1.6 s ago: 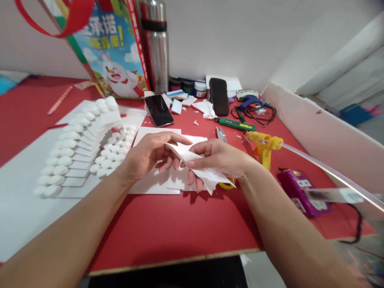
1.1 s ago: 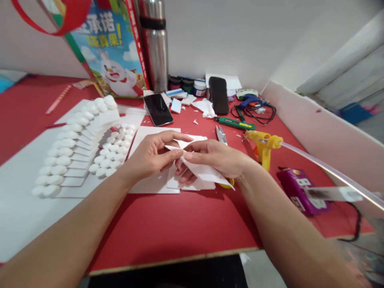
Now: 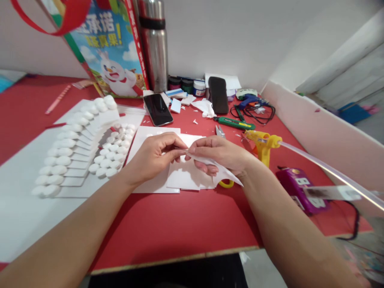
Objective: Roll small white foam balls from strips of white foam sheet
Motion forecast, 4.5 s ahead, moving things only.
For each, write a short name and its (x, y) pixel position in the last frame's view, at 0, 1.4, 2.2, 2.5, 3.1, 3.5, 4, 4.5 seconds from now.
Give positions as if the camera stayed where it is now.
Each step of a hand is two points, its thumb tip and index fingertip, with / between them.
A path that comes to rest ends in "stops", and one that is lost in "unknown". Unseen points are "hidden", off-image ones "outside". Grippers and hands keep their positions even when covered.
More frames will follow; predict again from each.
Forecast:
thin white foam sheet strip: (213, 165) (189, 157) (186, 155) (186, 155) (203, 166) (204, 160) (204, 173) (202, 172)
left hand: (187, 151)/(187, 153) (184, 158)/(180, 165) (183, 150)/(179, 161) (184, 151)/(180, 163) (182, 150)/(176, 159) stops
right hand: (188, 152)/(189, 159) (192, 158)/(196, 165) (189, 153)/(189, 157) (189, 152)/(191, 160) (186, 146)/(189, 159) (186, 140)/(189, 155) (187, 149)/(191, 159) (189, 148)/(191, 159)

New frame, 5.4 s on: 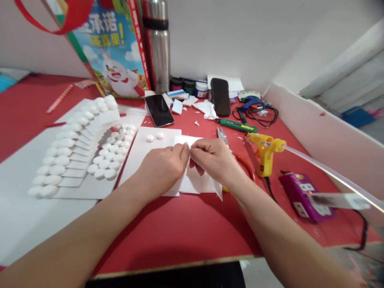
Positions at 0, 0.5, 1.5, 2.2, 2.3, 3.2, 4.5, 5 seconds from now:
thin white foam sheet strip: (210, 180) (209, 174) (208, 173) (206, 168) (203, 169) (206, 168) (206, 173) (209, 178)
left hand: (176, 154)/(182, 154) (178, 154)/(186, 147) (187, 151)/(188, 160) (184, 148)/(188, 153) (183, 147)/(188, 152) (182, 148)/(184, 160) (183, 149)/(186, 159) (182, 150)/(182, 163)
right hand: (192, 152)/(191, 165) (188, 151)/(189, 162) (187, 147)/(189, 160) (194, 133)/(188, 150) (193, 135)/(186, 149) (186, 145)/(191, 150) (187, 144)/(189, 151) (184, 149)/(190, 155)

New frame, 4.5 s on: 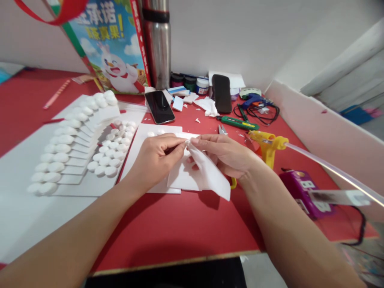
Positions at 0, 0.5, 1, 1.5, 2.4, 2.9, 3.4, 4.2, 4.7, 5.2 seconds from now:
thin white foam sheet strip: (209, 170) (212, 175) (209, 175) (205, 174) (208, 167) (195, 163) (197, 160) (211, 161) (209, 160) (199, 151)
left hand: (186, 145)/(188, 156) (184, 147)/(184, 160) (185, 147)/(185, 162) (186, 151)/(188, 144) (184, 143)/(190, 146) (185, 146)/(189, 138) (186, 142)/(193, 144) (184, 139)/(191, 140) stops

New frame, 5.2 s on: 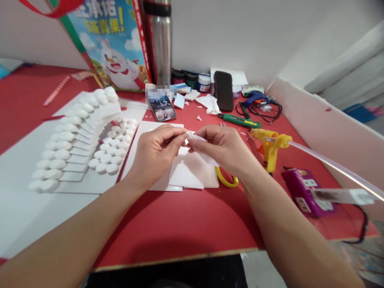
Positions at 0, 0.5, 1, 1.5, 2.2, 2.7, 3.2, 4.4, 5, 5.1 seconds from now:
thin white foam sheet strip: (202, 149) (198, 147) (196, 150) (194, 153) (196, 151) (197, 147) (196, 141) (194, 143) (198, 145) (196, 142)
left hand: (186, 137)/(191, 136) (186, 137)/(190, 139) (186, 136)/(192, 138) (186, 140)/(192, 141) (191, 140)/(201, 140) (187, 137)/(190, 135) (191, 138)/(190, 137) (190, 139)/(198, 137) (189, 138)/(191, 137) (190, 137)/(190, 136)
right hand: (186, 140)/(192, 143) (186, 140)/(194, 144) (186, 137)/(188, 147) (190, 142)/(200, 157) (193, 140)/(197, 154) (187, 138)/(190, 141) (191, 141)/(196, 152) (191, 138)/(191, 144) (187, 143)/(195, 146) (192, 143)/(197, 149)

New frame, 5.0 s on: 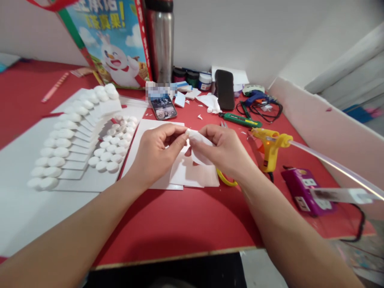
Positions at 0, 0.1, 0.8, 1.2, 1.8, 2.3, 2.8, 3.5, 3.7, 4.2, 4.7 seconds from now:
thin white foam sheet strip: (199, 144) (198, 140) (211, 157) (212, 156) (208, 153) (205, 157) (203, 156) (199, 148) (197, 145) (192, 134) (198, 137)
left hand: (190, 137)/(192, 135) (191, 136)/(192, 135) (192, 135)/(196, 136) (195, 135)/(196, 134) (194, 135)/(195, 136) (191, 138)/(194, 137) (191, 139)/(199, 135) (191, 140)/(203, 133) (194, 140)/(200, 138) (192, 136)/(197, 133) (189, 135)/(194, 132)
right hand: (188, 141)/(197, 145) (193, 142)/(198, 147) (197, 126)/(191, 145) (195, 135)/(193, 146) (193, 139)/(188, 135) (190, 137)/(199, 147) (198, 136)/(195, 145) (196, 136)/(195, 145) (197, 137)/(195, 144) (191, 137)/(195, 138) (197, 139)/(205, 145)

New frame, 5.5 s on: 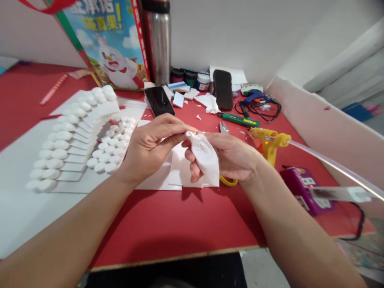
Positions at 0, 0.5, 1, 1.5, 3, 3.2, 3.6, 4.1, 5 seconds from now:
thin white foam sheet strip: (205, 155) (196, 143) (202, 141) (204, 139) (197, 137) (196, 136) (197, 136) (196, 137) (203, 142)
left hand: (187, 136)/(201, 132) (188, 135)/(199, 132) (190, 136)/(195, 133) (189, 139)/(200, 131) (190, 138)/(195, 135) (190, 136)/(195, 134) (186, 138)/(197, 126) (193, 139)/(198, 135) (191, 137)/(195, 136)
right hand: (196, 134)/(189, 145) (190, 139)/(196, 155) (191, 137)/(193, 142) (193, 135)/(195, 146) (194, 138)/(198, 145) (191, 138)/(194, 144) (189, 136)/(193, 142) (192, 140)/(194, 141) (198, 126)/(196, 135)

